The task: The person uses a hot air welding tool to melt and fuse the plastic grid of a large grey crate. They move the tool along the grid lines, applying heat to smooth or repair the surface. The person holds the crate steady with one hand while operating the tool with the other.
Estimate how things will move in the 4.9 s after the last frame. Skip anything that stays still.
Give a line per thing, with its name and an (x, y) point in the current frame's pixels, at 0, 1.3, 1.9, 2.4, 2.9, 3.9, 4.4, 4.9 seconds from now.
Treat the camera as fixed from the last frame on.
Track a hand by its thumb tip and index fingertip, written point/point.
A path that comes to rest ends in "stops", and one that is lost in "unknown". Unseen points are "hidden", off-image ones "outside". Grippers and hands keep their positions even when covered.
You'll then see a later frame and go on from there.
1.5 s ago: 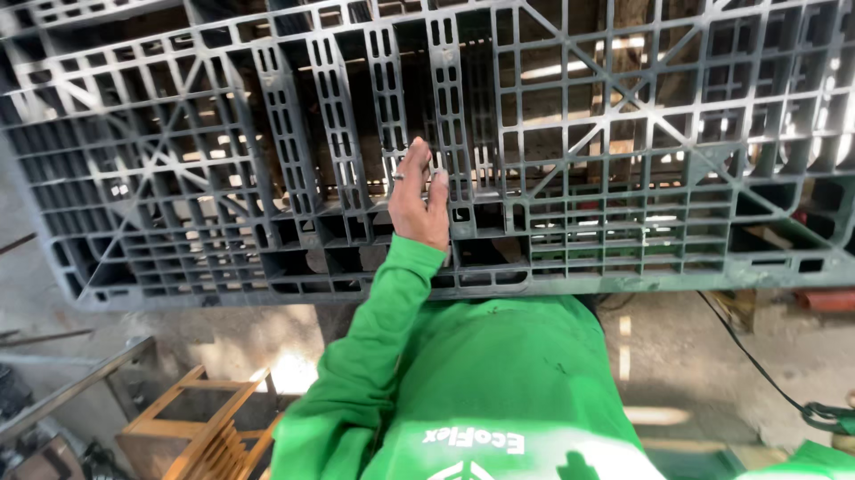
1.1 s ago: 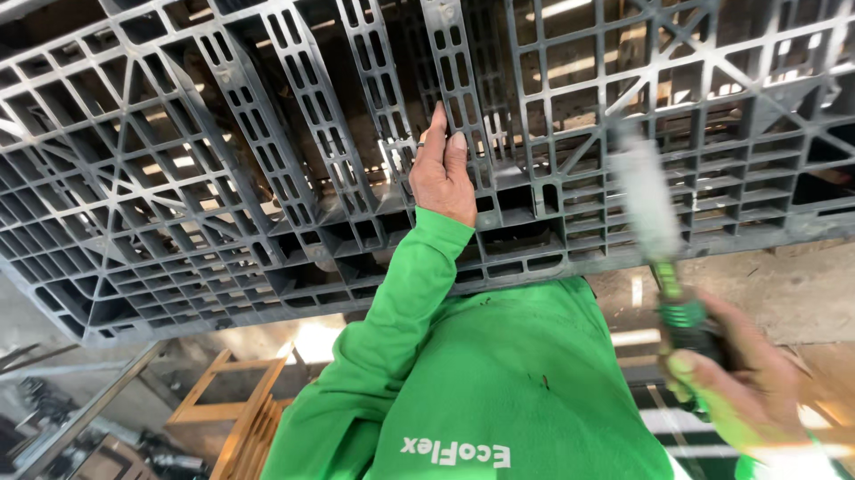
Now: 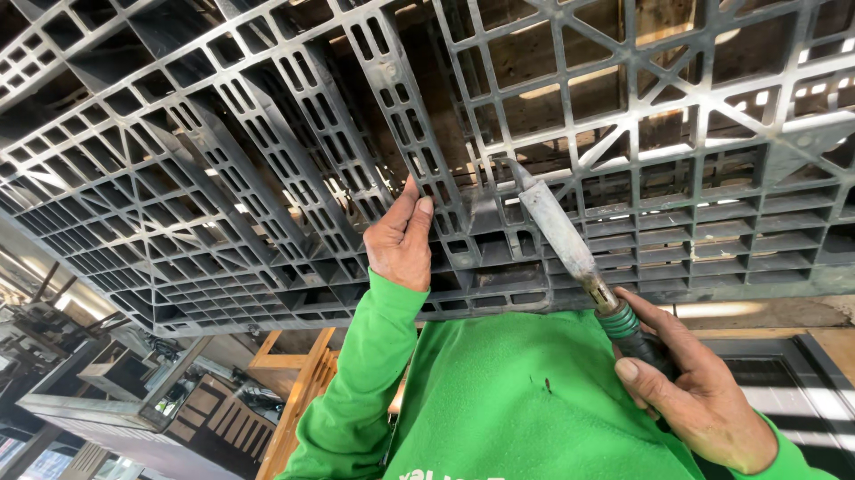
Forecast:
soldering-iron style plastic welder with green and black handle: (604, 299) (607, 277) (615, 255) (611, 247) (594, 249) (607, 232) (609, 228) (616, 228)
left hand: (430, 201)/(414, 173) (462, 172)/(427, 130) (469, 156)/(442, 126) (467, 151)/(444, 122) (472, 162)/(448, 130) (483, 150)/(465, 120) (476, 136)/(462, 123) (478, 139)/(463, 125)
right hand: (623, 368)/(619, 296) (637, 349)/(628, 281) (667, 305)/(631, 259) (660, 292)/(620, 248) (632, 297)/(601, 247) (651, 269)/(614, 229) (653, 268)/(620, 222) (662, 270)/(627, 222)

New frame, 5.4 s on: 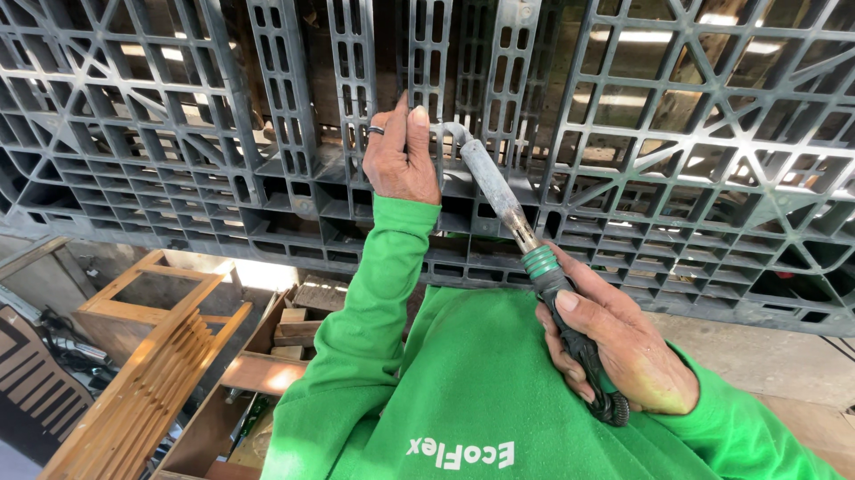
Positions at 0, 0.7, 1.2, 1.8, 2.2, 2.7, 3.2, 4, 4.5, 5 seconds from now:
soldering-iron style plastic welder with green and black handle: (532, 249) (527, 248) (516, 247) (515, 250) (515, 248) (517, 247) (524, 247) (509, 261) (515, 261) (561, 210)
right hand: (565, 299)/(539, 244) (562, 297)/(536, 246) (551, 296)/(527, 246) (546, 296)/(520, 241) (549, 297)/(522, 242) (550, 296)/(523, 241) (558, 302)/(536, 249) (530, 317)/(518, 261) (529, 325)/(525, 262) (641, 284)/(585, 218)

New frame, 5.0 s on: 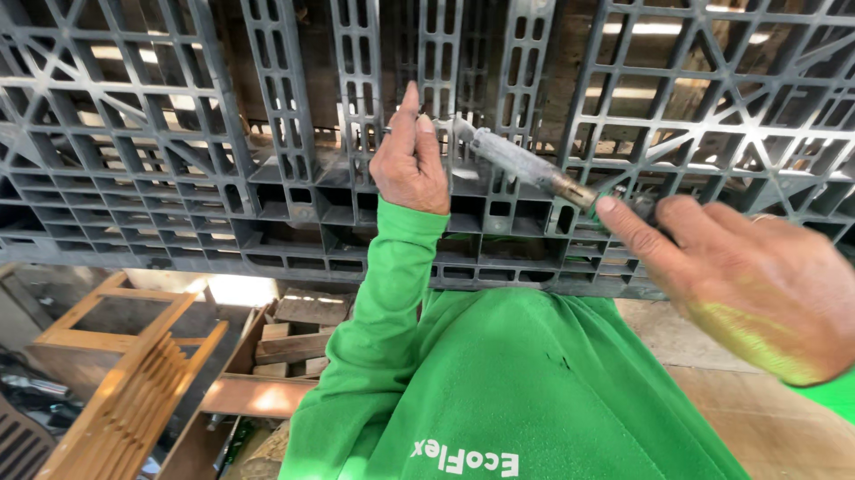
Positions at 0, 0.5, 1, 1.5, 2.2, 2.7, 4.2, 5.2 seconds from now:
soldering-iron style plastic welder with green and black handle: (588, 200) (583, 154) (591, 155) (572, 151) (561, 149) (541, 216) (547, 182) (604, 173)
left hand: (422, 118)/(410, 87) (414, 116)/(396, 78) (413, 114)/(393, 76) (410, 112)/(390, 74) (401, 114)/(386, 79) (378, 108)/(372, 79) (415, 90)/(401, 53) (487, 66)/(472, 19)
right hand: (678, 265)/(615, 205) (678, 201)/(596, 161) (679, 198)/(618, 159) (646, 198)/(580, 140) (653, 194)/(591, 140) (567, 272)/(551, 241) (590, 210)/(560, 225) (645, 208)/(605, 212)

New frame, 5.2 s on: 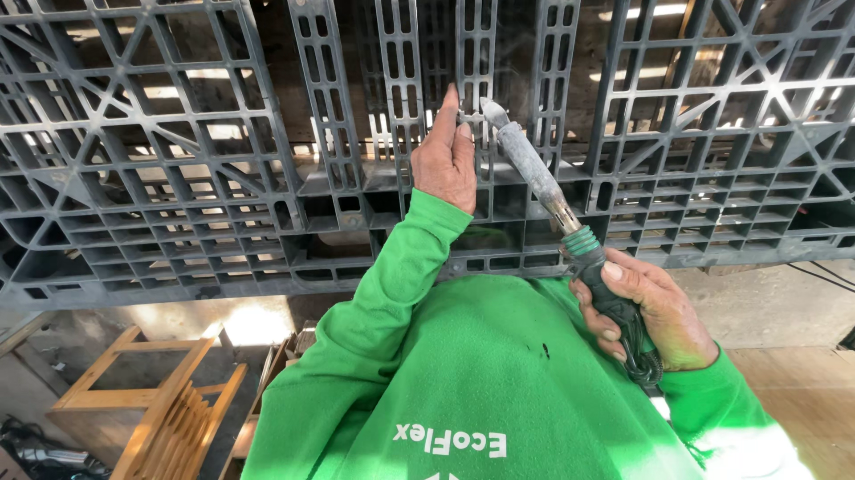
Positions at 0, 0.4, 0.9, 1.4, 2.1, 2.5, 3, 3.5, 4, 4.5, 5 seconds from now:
soldering-iron style plastic welder with green and black handle: (573, 231) (574, 232) (579, 232) (594, 247) (588, 227) (586, 226) (628, 194) (620, 162) (651, 149) (656, 159) (648, 182)
right hand: (611, 266)/(577, 266) (610, 267)/(574, 261) (612, 270)/(580, 256) (634, 284)/(597, 256) (629, 260)/(597, 260) (620, 268)/(594, 233) (687, 265)/(653, 199) (714, 207)/(658, 167) (698, 191)/(708, 179) (695, 186)/(745, 223) (720, 235)/(673, 186)

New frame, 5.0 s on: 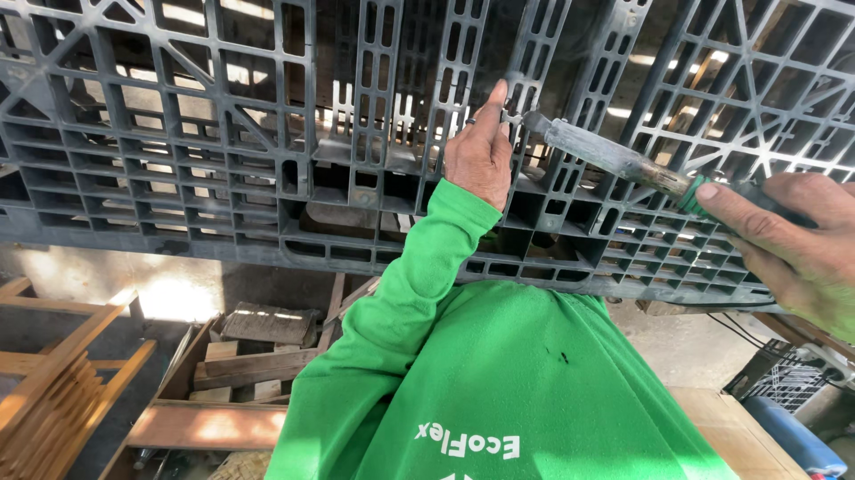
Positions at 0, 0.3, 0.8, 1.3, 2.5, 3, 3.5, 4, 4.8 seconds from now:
soldering-iron style plastic welder with green and black handle: (683, 189) (674, 187) (678, 183) (674, 179) (642, 198) (641, 197) (642, 194) (678, 191) (626, 221)
left hand: (504, 129)/(500, 82) (504, 129)/(500, 80) (502, 129)/(499, 80) (496, 134)/(493, 85) (487, 148)/(480, 107) (485, 149)/(480, 106) (486, 145)/(480, 108) (486, 139)/(480, 103) (502, 145)/(496, 96)
right hand: (744, 242)/(711, 194) (730, 236)/(695, 187) (744, 223)/(702, 188) (756, 227)/(695, 182) (670, 231)/(665, 184) (673, 229)/(662, 182) (677, 230)/(659, 180) (711, 232)/(703, 178) (657, 264)/(630, 226)

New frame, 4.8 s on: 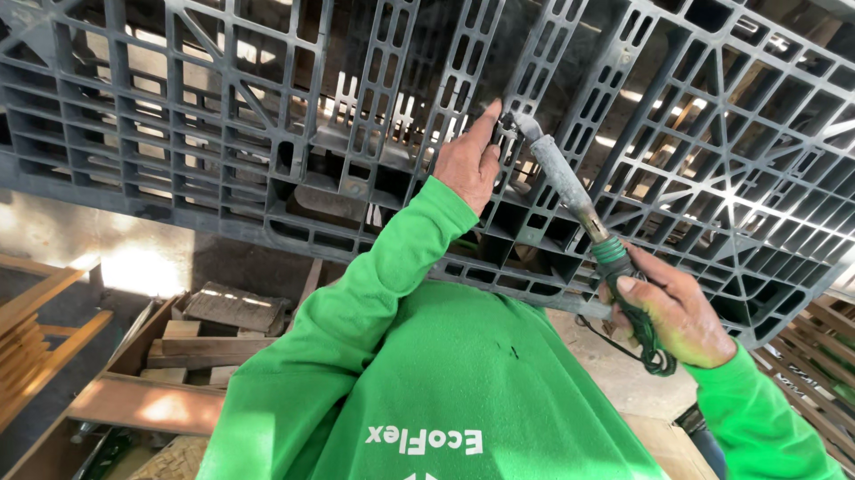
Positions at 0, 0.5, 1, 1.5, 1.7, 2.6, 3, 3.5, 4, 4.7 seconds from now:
soldering-iron style plastic welder with green and black handle: (603, 240) (621, 233) (639, 223) (636, 224) (635, 250) (619, 242) (616, 250) stops
right hand: (625, 287)/(607, 246) (650, 277)/(633, 237) (668, 266)/(657, 218) (669, 272)/(664, 226) (672, 293)/(649, 250) (646, 288)/(638, 241) (652, 292)/(626, 252) (649, 292)/(628, 249) (645, 290)/(624, 248) (647, 297)/(624, 256)

